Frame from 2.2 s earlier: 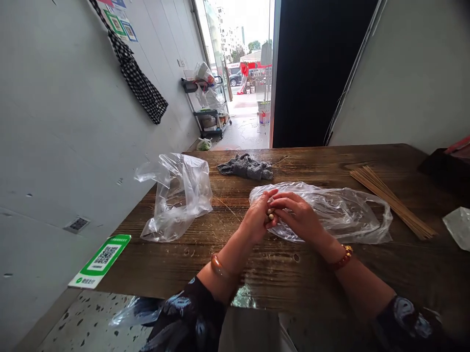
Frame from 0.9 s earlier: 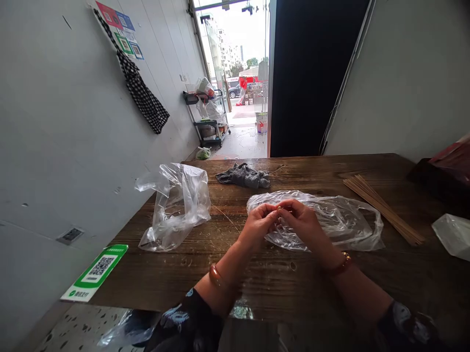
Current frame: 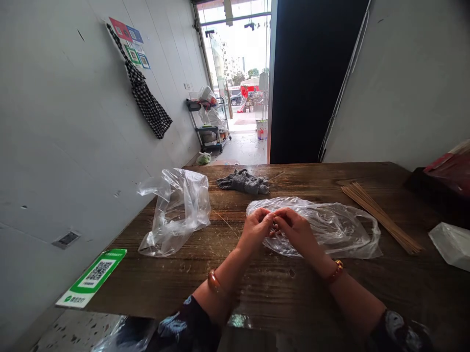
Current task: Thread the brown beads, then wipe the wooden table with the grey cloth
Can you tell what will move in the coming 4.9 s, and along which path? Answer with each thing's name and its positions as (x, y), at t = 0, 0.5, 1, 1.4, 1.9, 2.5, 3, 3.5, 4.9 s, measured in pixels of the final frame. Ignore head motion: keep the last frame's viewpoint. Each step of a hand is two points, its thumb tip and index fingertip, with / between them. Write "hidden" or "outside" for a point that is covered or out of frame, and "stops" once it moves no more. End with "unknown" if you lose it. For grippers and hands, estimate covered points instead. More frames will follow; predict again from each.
left hand: (277, 213)/(273, 218) (278, 215)/(274, 218) (281, 217)/(278, 215) (281, 217)/(278, 220) (284, 219)/(280, 223) (280, 215)/(276, 222) (287, 223)/(285, 216) (291, 228)/(283, 230) (275, 214)/(272, 231)
right hand: (275, 218)/(273, 218) (276, 218)/(272, 214) (280, 214)/(278, 213) (280, 216)/(275, 215) (284, 220)/(279, 220) (278, 216)/(276, 215) (274, 223)/(275, 221) (272, 232)/(269, 232) (276, 220)/(277, 234)

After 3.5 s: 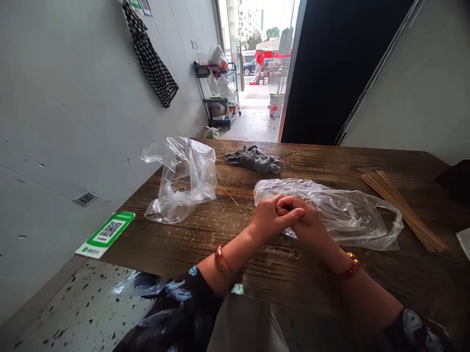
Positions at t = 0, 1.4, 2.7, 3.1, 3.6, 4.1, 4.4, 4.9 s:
left hand: (303, 210)/(292, 212) (286, 194)/(280, 211) (279, 203)/(284, 202) (279, 206)/(282, 206) (277, 207)/(277, 210) (290, 198)/(284, 202) (283, 195)/(280, 198) (289, 193)/(291, 196)
right hand: (281, 212)/(278, 212) (287, 201)/(285, 215) (284, 198)/(282, 209) (282, 202)/(280, 213) (283, 202)/(283, 218) (291, 192)/(291, 211) (295, 191)/(293, 211) (293, 190)/(290, 209)

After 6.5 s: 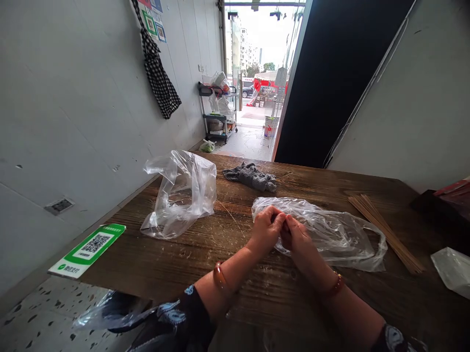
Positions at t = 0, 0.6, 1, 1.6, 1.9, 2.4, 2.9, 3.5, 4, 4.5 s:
left hand: (286, 215)/(284, 221) (289, 219)/(289, 221) (292, 218)/(290, 222) (285, 211)/(281, 212) (293, 216)/(288, 220) (286, 220)/(281, 219) (287, 222)/(279, 222) (289, 222)/(286, 220) (284, 223)/(282, 223) (283, 221)/(282, 219)
right hand: (287, 215)/(285, 230) (297, 209)/(296, 229) (297, 211)/(294, 231) (296, 210)/(292, 228) (291, 213)/(288, 231) (283, 218)/(286, 227) (285, 220)/(285, 229) (291, 214)/(287, 228) (285, 218)/(286, 232) (299, 207)/(298, 225)

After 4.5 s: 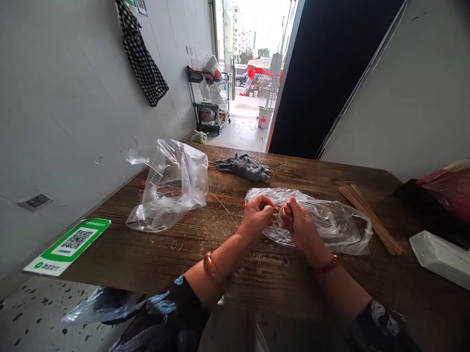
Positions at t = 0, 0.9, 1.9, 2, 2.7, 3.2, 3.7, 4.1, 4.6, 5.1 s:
small brown beaded piece: (286, 207) (295, 209) (287, 209) (289, 208) (284, 201) (279, 202) (279, 205) (276, 208) (274, 213) (277, 205)
left hand: (276, 211)/(275, 209) (205, 222)/(200, 220) (79, 265)/(81, 259) unknown
right hand: (292, 197)/(290, 215) (296, 199)/(296, 207) (290, 210)/(287, 205) (290, 210)/(286, 204) (282, 203)/(285, 202) (279, 206)/(279, 205) (279, 207)/(276, 205) (274, 212)/(275, 211) (273, 214)/(273, 215) (280, 209)/(277, 205)

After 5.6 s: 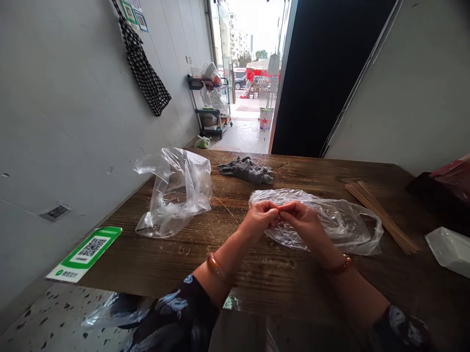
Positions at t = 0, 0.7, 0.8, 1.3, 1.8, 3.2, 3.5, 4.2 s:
small brown beaded piece: (279, 210) (281, 208) (280, 208) (278, 211) (296, 198) (286, 209) (282, 206) (287, 208)
left hand: (283, 212)/(279, 214) (285, 208)/(281, 213) (284, 208)/(281, 213) (281, 213)/(276, 216) (299, 239)/(293, 244) (291, 207)/(281, 216) (286, 202)/(280, 212) (292, 208)/(282, 210)
right hand: (280, 213)/(280, 211) (283, 210)/(281, 207) (282, 210)/(279, 207) (279, 213)/(276, 211) (299, 201)/(297, 196) (286, 212)/(278, 211) (284, 209)/(278, 206) (286, 209)/(284, 208)

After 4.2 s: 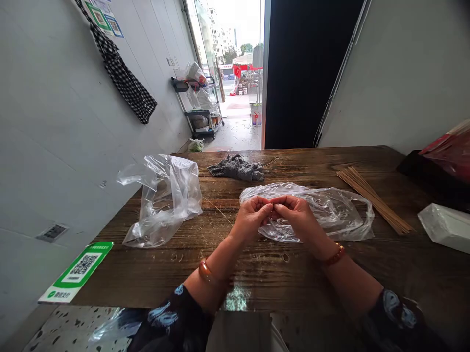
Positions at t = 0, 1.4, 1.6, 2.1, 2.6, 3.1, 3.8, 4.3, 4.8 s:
small brown beaded piece: (273, 204) (270, 203) (270, 203) (270, 205) (268, 208) (266, 211) (269, 205) stops
right hand: (272, 205)/(271, 204) (271, 205)/(268, 199) (271, 205)/(268, 202) (269, 207)/(270, 206) (269, 211)/(268, 210) (267, 212)/(265, 213) (270, 207)/(268, 204) (267, 207)/(267, 207) (272, 204)/(267, 202)

